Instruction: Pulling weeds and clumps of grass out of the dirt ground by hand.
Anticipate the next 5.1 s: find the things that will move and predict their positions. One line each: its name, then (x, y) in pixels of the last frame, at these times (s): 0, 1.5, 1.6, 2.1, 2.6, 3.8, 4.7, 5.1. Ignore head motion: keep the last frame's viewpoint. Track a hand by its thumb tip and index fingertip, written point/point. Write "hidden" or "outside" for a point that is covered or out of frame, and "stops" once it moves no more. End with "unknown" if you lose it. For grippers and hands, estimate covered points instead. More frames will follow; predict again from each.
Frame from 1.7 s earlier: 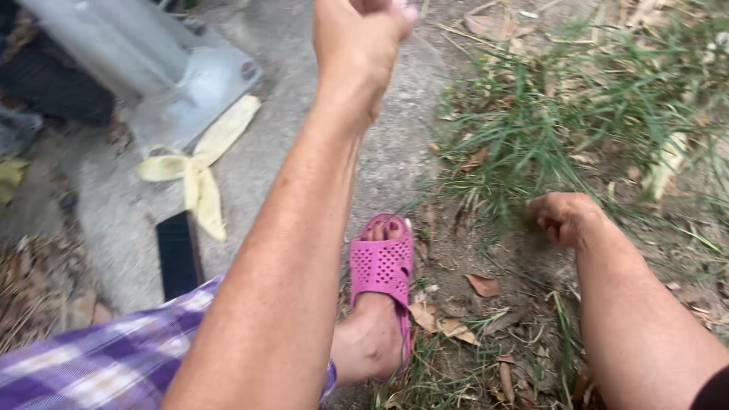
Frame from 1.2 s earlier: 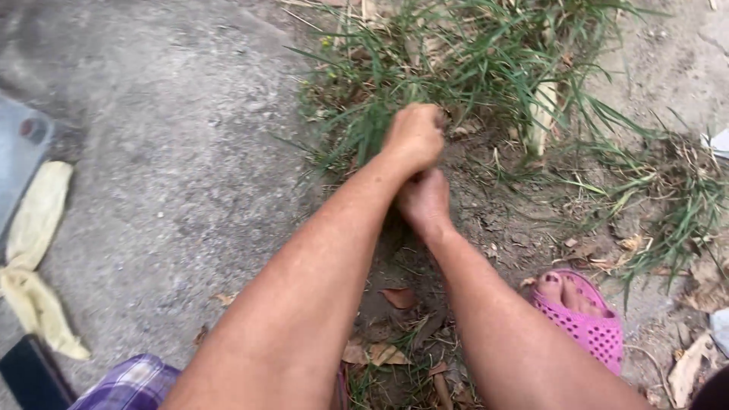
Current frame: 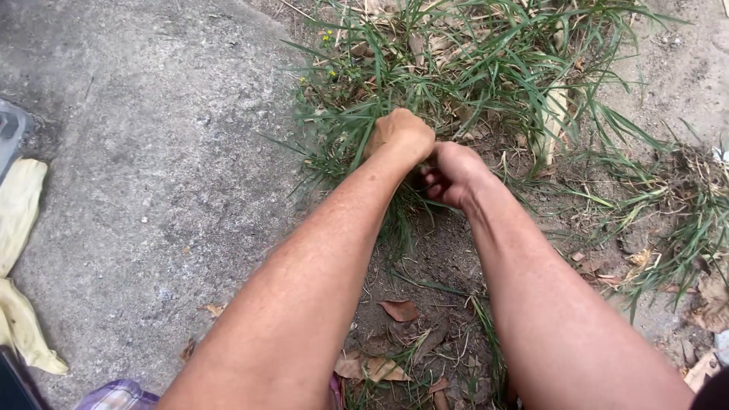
small tuft of green grass: (419, 173) (543, 181) hidden hidden hidden hidden hidden hidden
left hand: (419, 133)/(407, 136) (440, 258)/(453, 240) (450, 224)/(461, 211) (362, 129)/(360, 111) (372, 190)/(364, 179) (405, 225)/(395, 212) (377, 205)/(348, 193) (363, 202)/(325, 169)
right hand: (427, 151)/(427, 159) (593, 182)/(577, 174) (579, 176)/(569, 171) (405, 192)/(397, 191) (405, 215)/(405, 231) (397, 204)/(388, 204) (378, 243)/(366, 254) (407, 192)/(400, 196)

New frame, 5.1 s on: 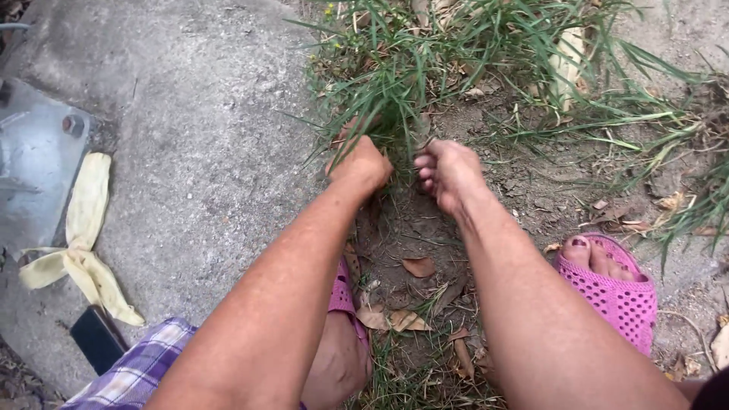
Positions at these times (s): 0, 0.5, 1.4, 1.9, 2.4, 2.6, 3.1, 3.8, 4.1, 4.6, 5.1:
left hand: (388, 160)/(349, 133) (381, 165)/(373, 153) (436, 166)/(430, 167) (489, 140)/(490, 128) (396, 157)/(382, 142) (382, 151)/(377, 146) (394, 162)/(390, 147) (385, 135)/(379, 133) (404, 129)/(399, 129) (403, 146)/(394, 151) (386, 159)/(382, 158)
right hand: (431, 145)/(424, 150) (397, 139)/(394, 149) (399, 138)/(394, 142) (376, 177)/(378, 186) (521, 93)/(514, 92) (424, 153)/(420, 155) (391, 151)/(389, 159) (393, 150)/(392, 157) (397, 149)/(405, 153) (393, 168)/(398, 165) (380, 178)/(375, 188)

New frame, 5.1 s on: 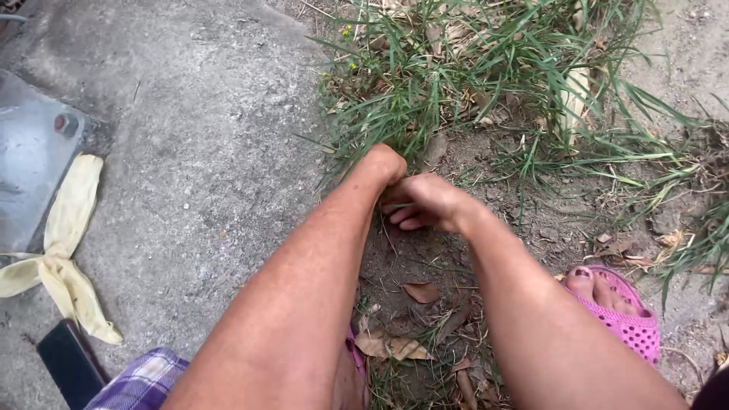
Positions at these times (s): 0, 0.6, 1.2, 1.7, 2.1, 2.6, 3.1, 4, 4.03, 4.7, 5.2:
left hand: (393, 173)/(388, 171) (409, 164)/(404, 169) (475, 259)/(484, 242) (391, 180)/(385, 172) (414, 181)/(395, 172) (401, 142)/(416, 134) (404, 157)/(420, 154) (486, 248)/(465, 234) (477, 239)/(460, 226) (412, 142)/(405, 136) (430, 146)/(432, 136)
right hand: (389, 191)/(382, 201) (414, 151)/(411, 161) (628, 127)/(612, 122) (433, 160)/(430, 164) (413, 162)/(412, 162) (420, 170)/(417, 164) (433, 163)/(426, 161) (493, 199)/(495, 215) (495, 196)/(489, 203) (432, 153)/(429, 142) (418, 154)/(418, 157)

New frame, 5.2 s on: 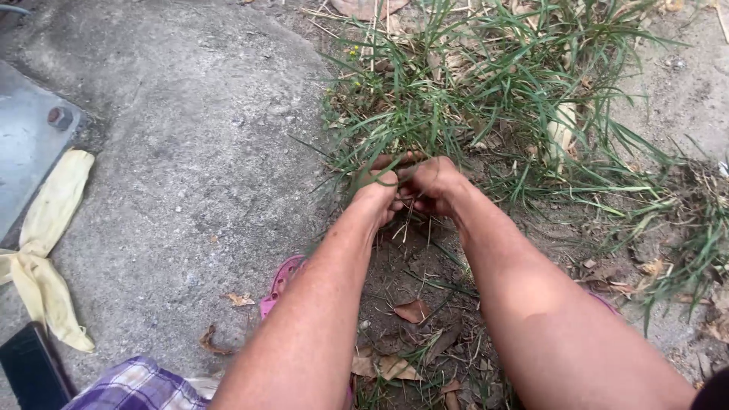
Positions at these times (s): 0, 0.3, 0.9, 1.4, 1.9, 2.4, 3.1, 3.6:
left hand: (410, 166)/(412, 157) (382, 179)/(391, 185) (385, 179)/(384, 189) (397, 176)/(385, 180) (401, 178)/(403, 162) (410, 160)/(412, 163) (393, 186)/(395, 179) (419, 195)/(394, 192)
right hand: (399, 174)/(398, 176) (405, 174)/(397, 178) (406, 181)/(396, 184) (402, 176)/(411, 164) (413, 192)/(405, 187) (405, 201)/(404, 198) (391, 178)/(386, 183) (387, 170)/(375, 176)

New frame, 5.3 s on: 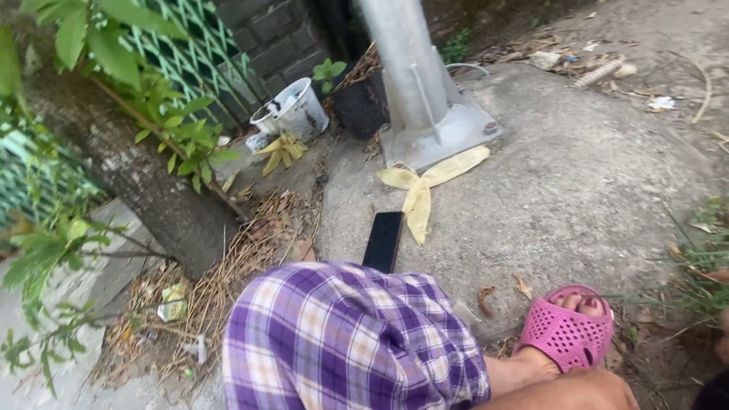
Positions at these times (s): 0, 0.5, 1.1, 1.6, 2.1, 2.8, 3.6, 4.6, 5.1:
long curled brown dry leaf: (709, 274) (709, 274) (709, 274) (697, 279) outside outside stops

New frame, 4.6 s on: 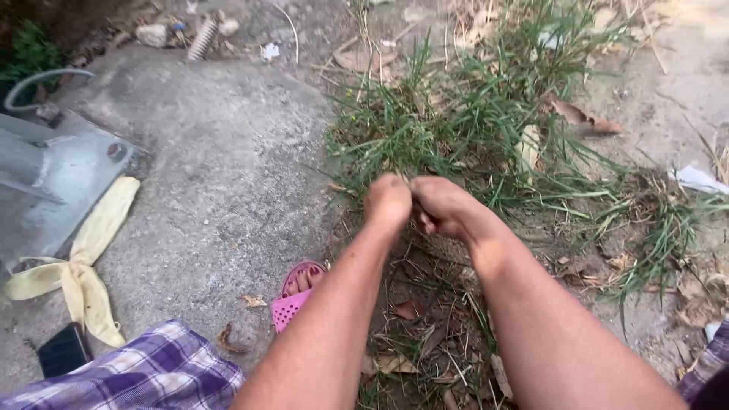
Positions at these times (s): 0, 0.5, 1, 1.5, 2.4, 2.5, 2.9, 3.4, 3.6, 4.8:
left hand: (402, 179)/(402, 188) (425, 213)/(427, 219) (396, 188)/(393, 184) (392, 207)/(385, 199) (381, 187)/(380, 188) (379, 186)/(377, 189) (390, 200)/(388, 200) (401, 204)/(397, 217) (403, 207)/(399, 218) (363, 198)/(364, 194)
right hand: (409, 188)/(411, 200) (515, 186)/(506, 187) (404, 194)/(399, 199) (386, 202)/(388, 204) (447, 183)/(437, 191) (421, 198)/(412, 204) (387, 200)/(385, 207) (397, 211)/(397, 213) (399, 210)/(398, 208) (422, 197)/(430, 195)

